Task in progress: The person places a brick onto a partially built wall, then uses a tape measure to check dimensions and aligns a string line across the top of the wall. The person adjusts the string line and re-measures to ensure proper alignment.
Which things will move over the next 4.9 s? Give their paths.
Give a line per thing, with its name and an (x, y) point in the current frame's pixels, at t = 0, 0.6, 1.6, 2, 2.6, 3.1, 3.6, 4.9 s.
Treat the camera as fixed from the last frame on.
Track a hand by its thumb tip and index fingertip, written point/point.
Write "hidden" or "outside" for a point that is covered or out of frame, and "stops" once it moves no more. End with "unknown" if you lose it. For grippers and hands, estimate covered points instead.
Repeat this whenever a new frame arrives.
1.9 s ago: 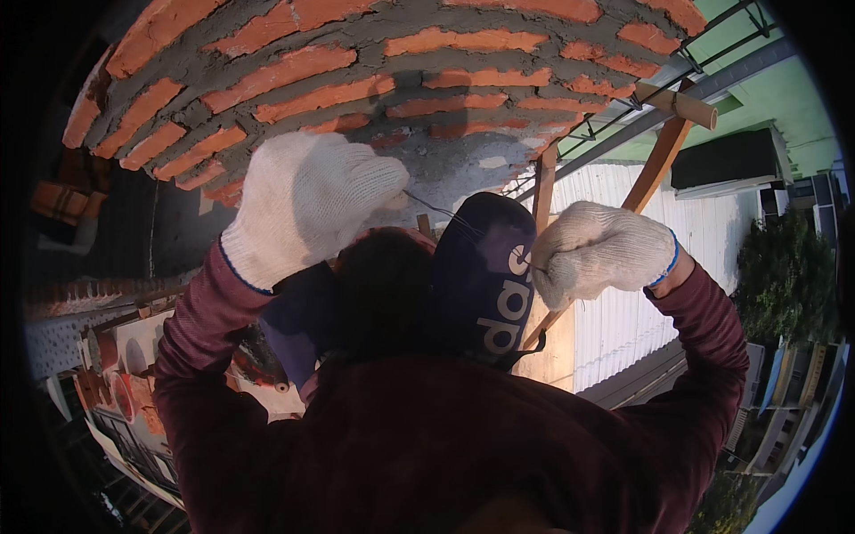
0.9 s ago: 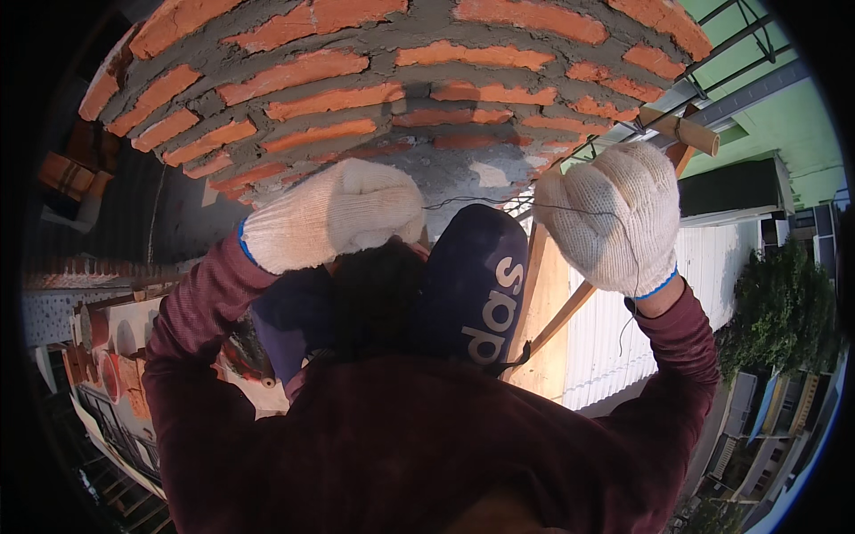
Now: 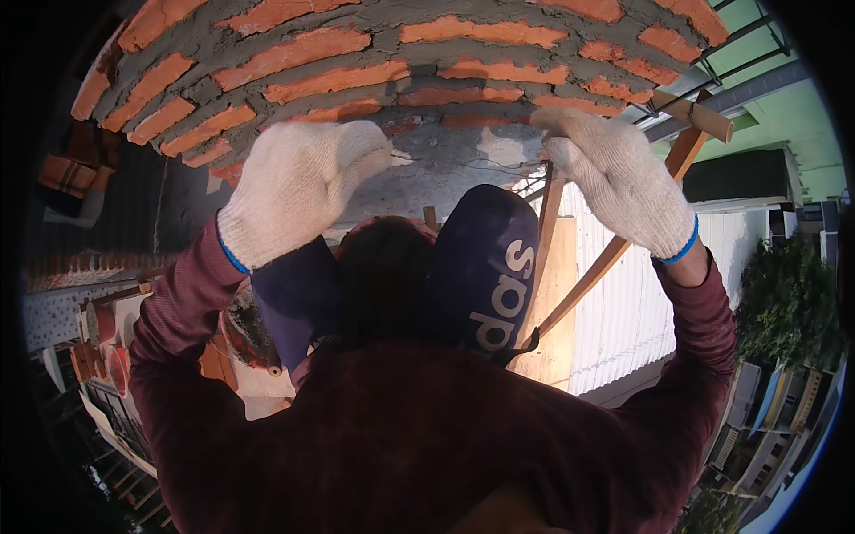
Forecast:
thin dark tie wire: (488, 166) (484, 201) (518, 202) (514, 185) (499, 193) (459, 156) (486, 201) (493, 227)
left hand: (378, 166)/(371, 153) (419, 230)/(404, 242) (457, 228)/(444, 241) (431, 189)/(423, 181) (407, 226)/(420, 214) (405, 193)/(397, 226) (404, 224)/(398, 231) (418, 276)/(412, 305)
right hand: (555, 148)/(544, 123) (540, 232)/(529, 206) (574, 228)/(568, 195) (603, 220)/(588, 184) (562, 214)/(562, 198) (641, 173)/(661, 154) (562, 214)/(546, 194) (567, 206)/(547, 178)

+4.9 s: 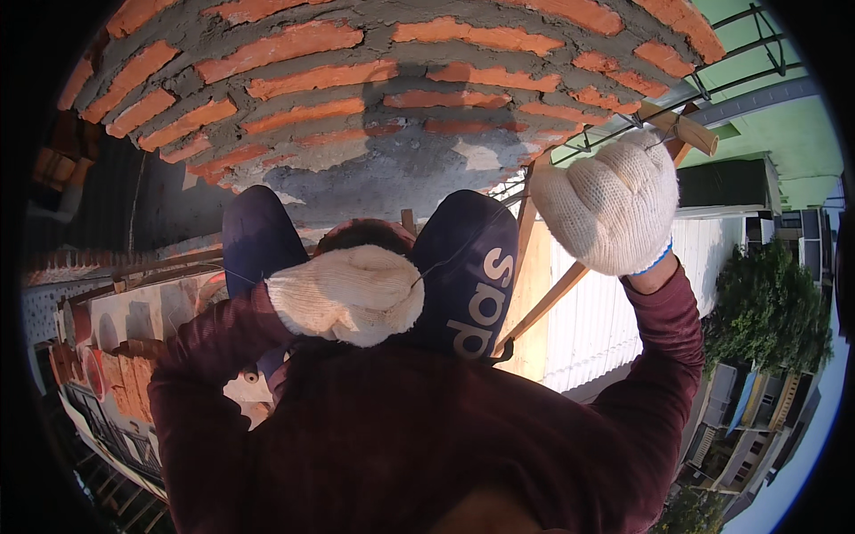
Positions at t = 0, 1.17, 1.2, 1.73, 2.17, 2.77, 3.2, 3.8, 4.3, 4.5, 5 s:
thin dark tie wire: (478, 235) (530, 120) (556, 137) (458, 173) (771, 206) (813, 152) (818, 181) (768, 108) (741, 91) (750, 95) (761, 93)
white string line: (240, 278) (243, 259) (237, 255) (233, 258) (227, 265) (797, 100) hidden outside outside outside outside
left hand: (402, 286)/(395, 315) (408, 218)/(389, 268) (410, 229)/(388, 278) (331, 164)/(334, 141) (589, 94)/(570, 80) (772, 115)/(759, 71) unknown
right hand: (551, 214)/(533, 186) (522, 204)/(510, 197) (523, 195)/(507, 183) (535, 222)/(527, 205) (745, 213)/(775, 197) (798, 155)/(800, 147) (813, 170)/(814, 170) (780, 126)/(778, 119) (757, 114)/(751, 98) (754, 97)/(751, 90) (775, 103)/(772, 97)

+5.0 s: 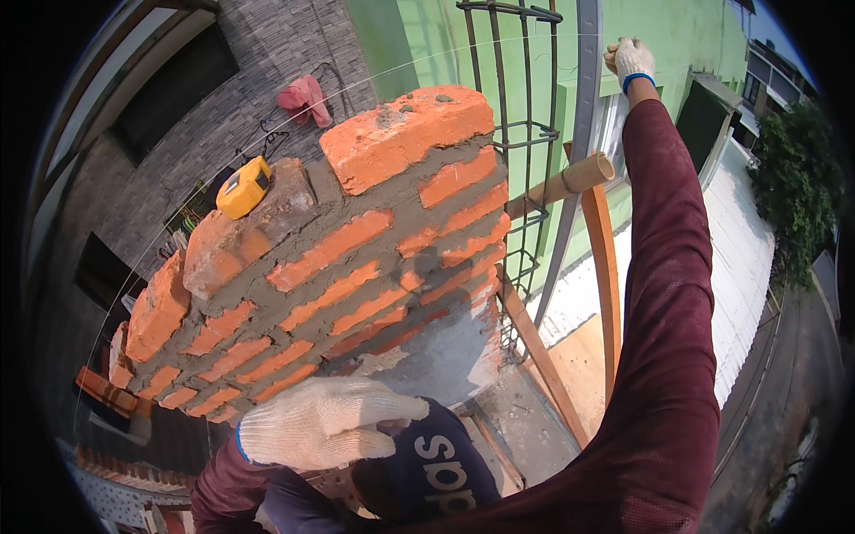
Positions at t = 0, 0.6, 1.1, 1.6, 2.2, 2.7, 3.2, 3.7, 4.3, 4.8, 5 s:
thin dark tie wire: (609, 48) (614, 71) (583, 71) (593, 70) (591, 42) (584, 31) (590, 54) (598, 54) (576, 44) (570, 46) (563, 53)
white string line: (307, 107) (349, 203) (375, 224) (358, 172) (361, 51) (368, 94) (353, 113) (346, 118) (343, 104) (340, 107) (348, 104)
left hand: (395, 448)/(418, 410) (547, 171)/(548, 148) (569, 112)/(534, 86) (549, 71)/(544, 74) (550, 76)/(554, 80) (547, 62)/(545, 68) (544, 45)/(540, 55) (544, 60)/(544, 65) (548, 71)/(546, 78) (539, 69)/(542, 73) (534, 64)/(533, 66)
right hand: (622, 39)/(619, 36) (599, 42)/(587, 46) (605, 30)/(577, 49) (616, 32)/(577, 54) (607, 43)/(593, 49) (595, 41)/(590, 29) (602, 52)/(599, 49) (612, 58)/(611, 49) (595, 41)/(588, 43) (585, 47)/(585, 46) (556, 59)/(556, 50)

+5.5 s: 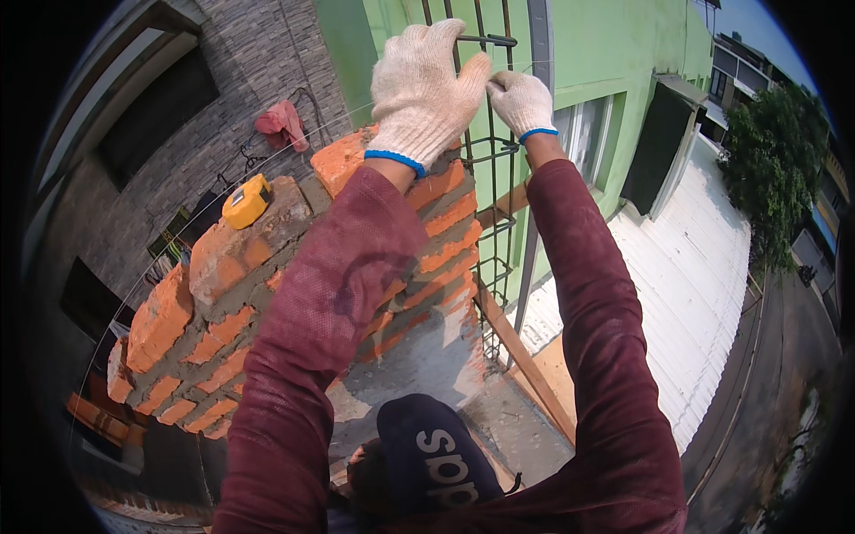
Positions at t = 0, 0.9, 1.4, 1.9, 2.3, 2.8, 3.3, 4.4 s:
thin dark tie wire: (514, 69) (515, 59) (541, 66) (531, 58) (534, 50) (506, 51) (519, 50) (520, 22)
white string line: (314, 131) (218, 178) (127, 304) (122, 308) (121, 306) (126, 297) (126, 295) (218, 200)
left hand: (476, 59)/(454, 31) (511, 49)/(512, 32) (504, 39)/(513, 37) (495, 44)/(508, 35) (499, 43)/(505, 35) (499, 42)/(502, 33) (496, 40)/(497, 31) (478, 9)/outside
right hand: (487, 84)/(491, 81) (497, 63)/(490, 67) (540, 65)/(532, 71) (529, 61)/(524, 63) (543, 60)/(546, 63) (503, 70)/(497, 65) (523, 65)/(520, 61) (516, 27)/(514, 28)

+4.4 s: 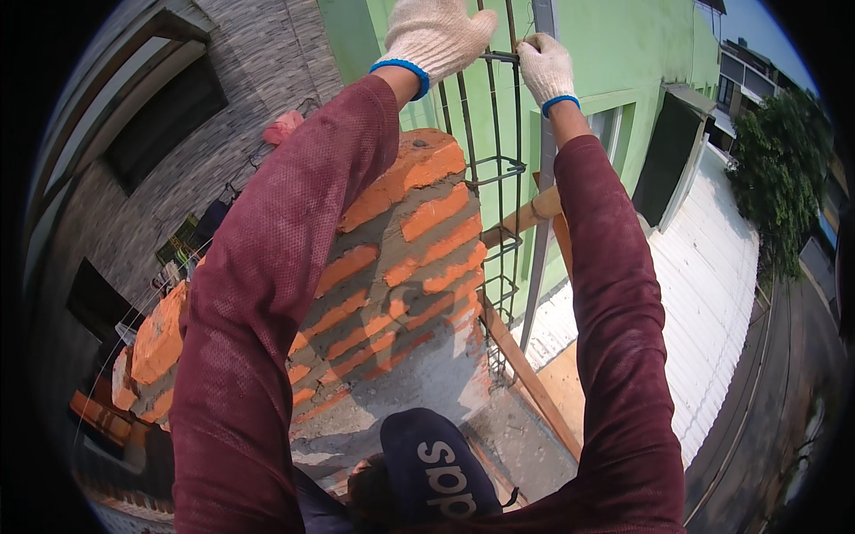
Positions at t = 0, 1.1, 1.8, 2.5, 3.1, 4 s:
yellow tape measure: (238, 228) (238, 228) (238, 228) (238, 228) (273, 313) (334, 413)
left hand: (480, 26)/(471, 11) (483, 32)/(476, 17) (363, 46)/(366, 26) (270, 450)/(287, 418) (290, 423)/(321, 391) (331, 418)/(342, 395)
right hand: (519, 44)/(518, 44) (510, 39)/(503, 36) (530, 19)/(516, 23) (266, 194)/(268, 161) (222, 272)/(196, 214) (333, 422)/(342, 375)

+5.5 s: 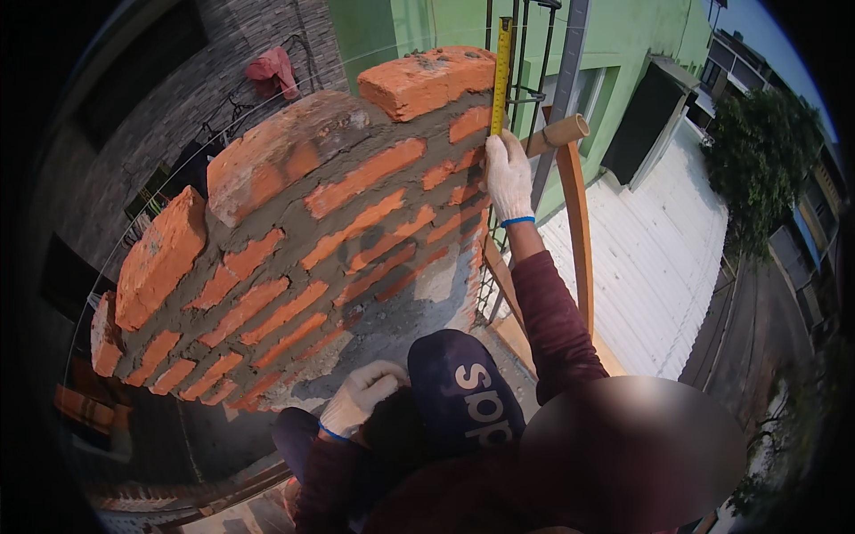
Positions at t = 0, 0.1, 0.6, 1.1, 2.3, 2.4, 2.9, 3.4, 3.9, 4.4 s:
white string line: (287, 88) (287, 88) (287, 88) (287, 88) (287, 88) (343, 68) (340, 60) (333, 45) (323, 38) (331, 40)
yellow tape measure: (500, 140) (493, 139) (499, 141) (496, 141) (186, 207) (149, 223) (156, 219) (144, 210) stops
left hand: (392, 382)/(401, 379) (394, 384)/(403, 381) (393, 381)/(405, 377) (390, 378)/(401, 374) (191, 98)/(214, 84) (175, 120)/(183, 111) (186, 147)/(171, 183) (171, 129)/(157, 163) stops
right hand: (493, 139)/(488, 137) (491, 138)/(486, 137) (493, 140)/(488, 136) (491, 142)/(488, 138) (593, 48)/(604, 45) (578, 44)/(587, 43) (568, 26)/(575, 29) (566, 21)/(570, 19) (573, 14)/(573, 13) (579, 13)/(575, 14)

